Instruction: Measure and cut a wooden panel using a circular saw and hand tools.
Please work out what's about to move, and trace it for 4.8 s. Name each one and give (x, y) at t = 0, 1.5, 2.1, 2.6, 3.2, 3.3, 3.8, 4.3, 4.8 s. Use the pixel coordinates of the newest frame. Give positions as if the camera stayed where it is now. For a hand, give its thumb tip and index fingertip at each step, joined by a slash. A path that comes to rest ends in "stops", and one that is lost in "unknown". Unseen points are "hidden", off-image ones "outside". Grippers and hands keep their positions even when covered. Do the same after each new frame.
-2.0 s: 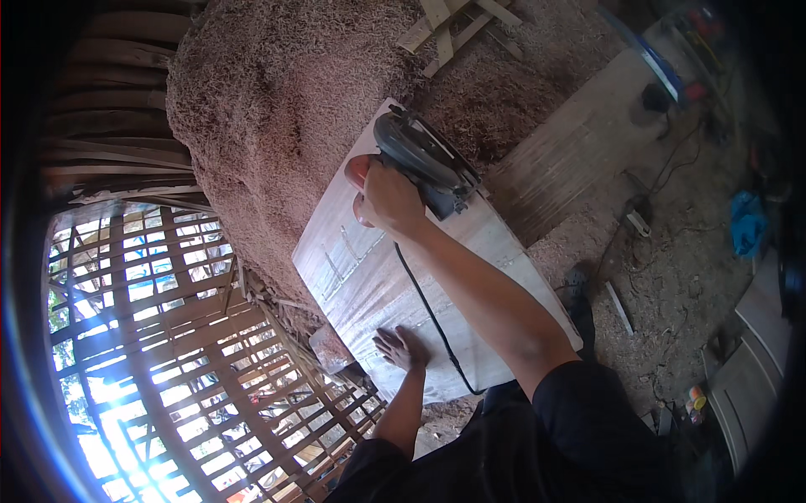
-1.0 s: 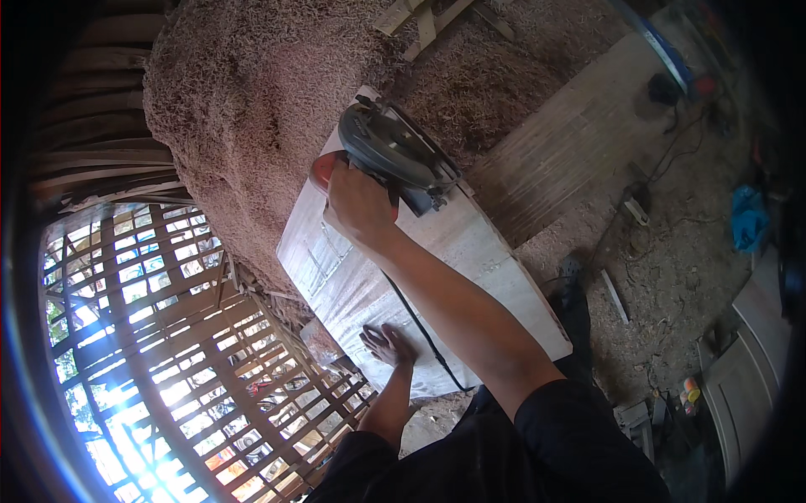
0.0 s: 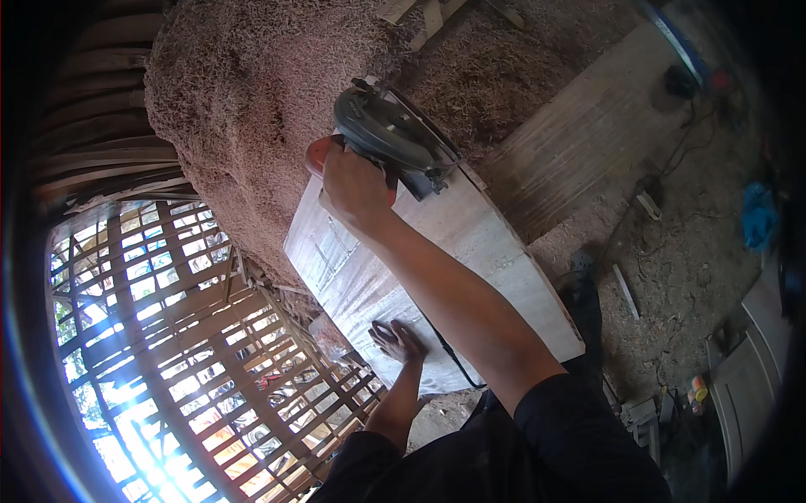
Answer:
red circular saw: (378, 138) (376, 134) (371, 127) (364, 124) (360, 118) (359, 117) (357, 114) (353, 109) (351, 102)
right hand: (334, 177)/(340, 163) (329, 171)/(339, 151) (325, 161)/(331, 148) (319, 157)/(327, 142) (313, 152)/(322, 134) (312, 151)/(321, 133) (310, 147)/(319, 133) (306, 142)/(314, 128) (301, 134)/(309, 120)

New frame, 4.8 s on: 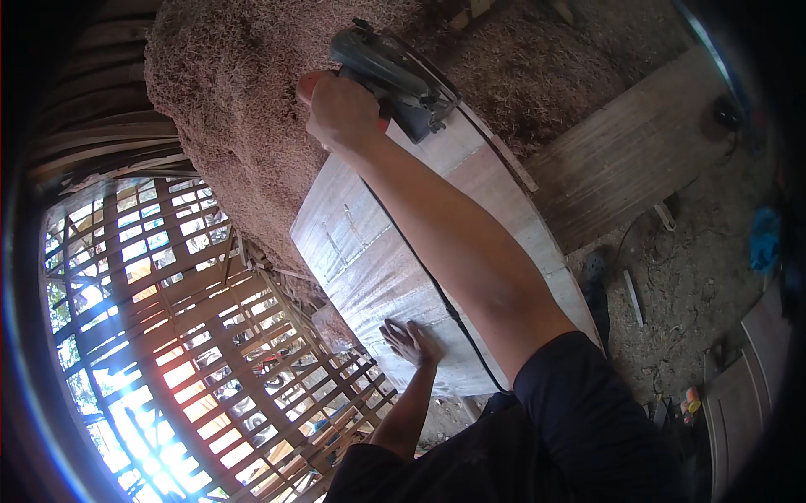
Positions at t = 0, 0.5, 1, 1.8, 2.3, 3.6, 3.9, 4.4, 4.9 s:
red circular saw: (380, 79) (373, 74) (618, 351) (720, 459) (780, 299) (728, 220) (719, 213) (720, 221) (720, 221)
wooden offcut strip: (633, 298) (633, 298) (633, 298) (633, 298) (633, 298) (633, 298) (633, 298) (633, 298) (667, 295)
left hand: (412, 321)/(386, 321) (415, 316)/(388, 316) (420, 306)/(393, 306) (444, 310)/(409, 308) (550, 425)/(518, 433) (646, 425)/(638, 428) (655, 435)/(648, 439) (692, 438)/(688, 441) (690, 421)/(688, 420)
right hand: (319, 112)/(330, 96) (319, 93)/(326, 76) (677, 315)/(684, 266) unknown

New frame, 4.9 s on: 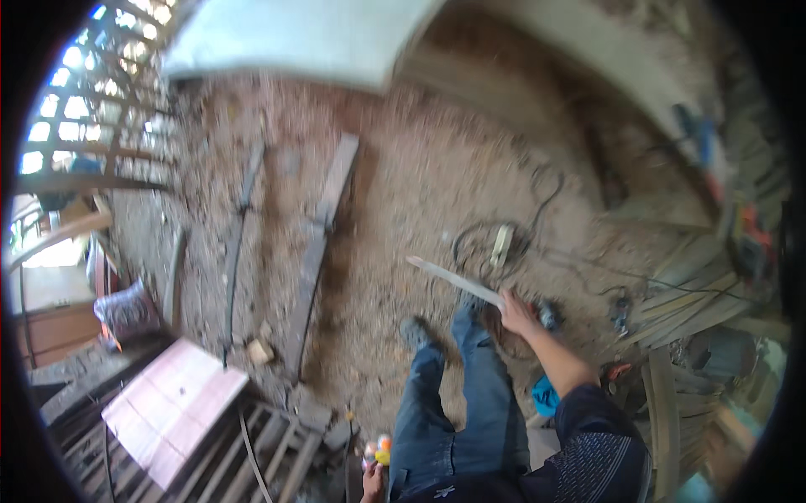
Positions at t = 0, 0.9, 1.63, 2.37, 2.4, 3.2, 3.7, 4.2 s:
wooden offcut strip: (458, 282) outside outside hidden hidden hidden hidden hidden
left hand: (380, 460)/(378, 457) (311, 311)/(313, 310) (321, 278)/(321, 286) (286, 299)/(300, 297) (288, 308)/(303, 309) (238, 165)/(257, 175) (244, 159)/(256, 163) (301, 196)/(325, 207)
right hand: (505, 304)/(506, 293) outside outside unknown

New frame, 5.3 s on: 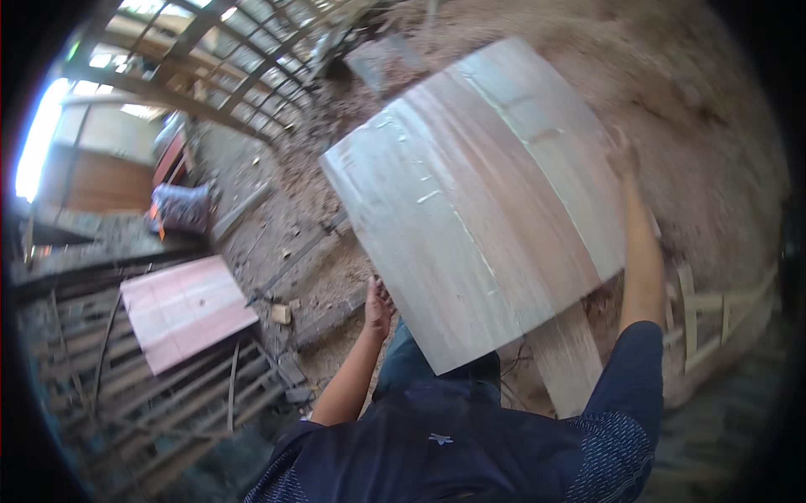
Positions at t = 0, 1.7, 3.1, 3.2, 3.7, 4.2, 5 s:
large glued wooden panel: (479, 201) (573, 228) (524, 238) (523, 235) (508, 231) (484, 219) (466, 201)
right hand: (602, 135)/(614, 129) (480, 339)/(475, 310) (386, 305)/(373, 290) (384, 303)/(368, 289) (402, 307)/(389, 300) (621, 160)/(635, 162) (606, 147)/(623, 164)

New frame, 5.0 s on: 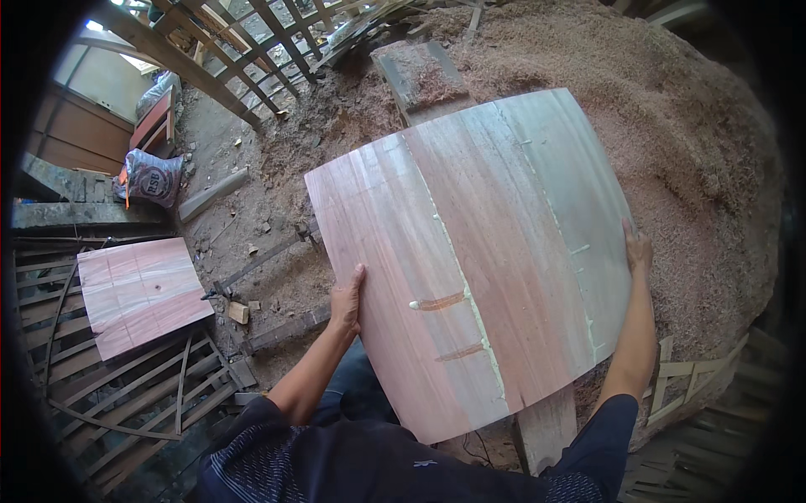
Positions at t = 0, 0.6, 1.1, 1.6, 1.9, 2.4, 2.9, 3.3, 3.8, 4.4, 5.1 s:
large glued wooden panel: (476, 249) (475, 242) (479, 248) (486, 253) (490, 258) (499, 243) (506, 249) (492, 256) stops
blue pencil: hidden hidden hidden hidden hidden (561, 481) (561, 481) (569, 469) (558, 470) (575, 489) (539, 477)
black tape measure: (549, 472) (549, 472) (549, 472) (549, 472) (549, 472) (549, 472) (549, 472) (549, 472) (549, 472) (564, 485) (523, 472)
left hand: (362, 266)/(367, 271) (368, 253)/(372, 261) (372, 279)/(377, 277) (368, 272)/(375, 272) (356, 254)/(363, 256) (365, 233)/(365, 236) (383, 298)/(376, 274) (341, 335)/(337, 318) (333, 361)/(330, 345) (370, 389)/(368, 373) (524, 458)/(524, 445)
right hand: (624, 220)/(632, 237) (618, 209)/(629, 225) (623, 209)/(631, 222) (637, 232)/(656, 226) (624, 413)/(641, 408) outside/(435, 495) (530, 485)/(534, 486) (560, 466)/(566, 466) (545, 464)/(557, 463) (565, 473)/(569, 476) (520, 464)/(546, 463)

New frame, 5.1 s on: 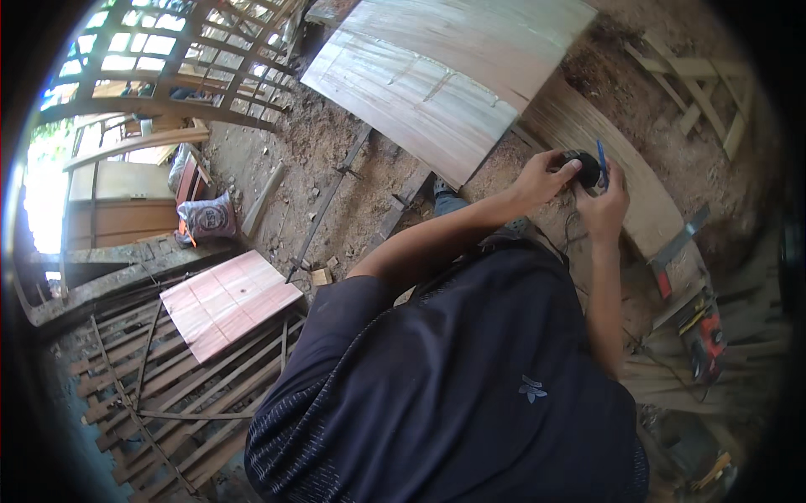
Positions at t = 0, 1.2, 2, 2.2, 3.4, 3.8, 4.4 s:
blue pencil: (602, 162) (533, 158) (495, 220) (521, 266) (449, 161) (440, 141) (436, 142)
black tape measure: (582, 169) (529, 178) (475, 224) (499, 265) (432, 160) (415, 136) (414, 137)
left hand: (577, 163)/(575, 163) (527, 178)/(521, 185) (392, 101)/(398, 106) (332, 85)/(340, 87) (330, 84)/(334, 88) stops
right hand: (578, 172)/(603, 153) (522, 191)/(534, 175) (483, 243)/(507, 227) (508, 277)/(531, 260) (452, 180)/(466, 167) (445, 162)/(457, 150) (441, 162)/(454, 151)

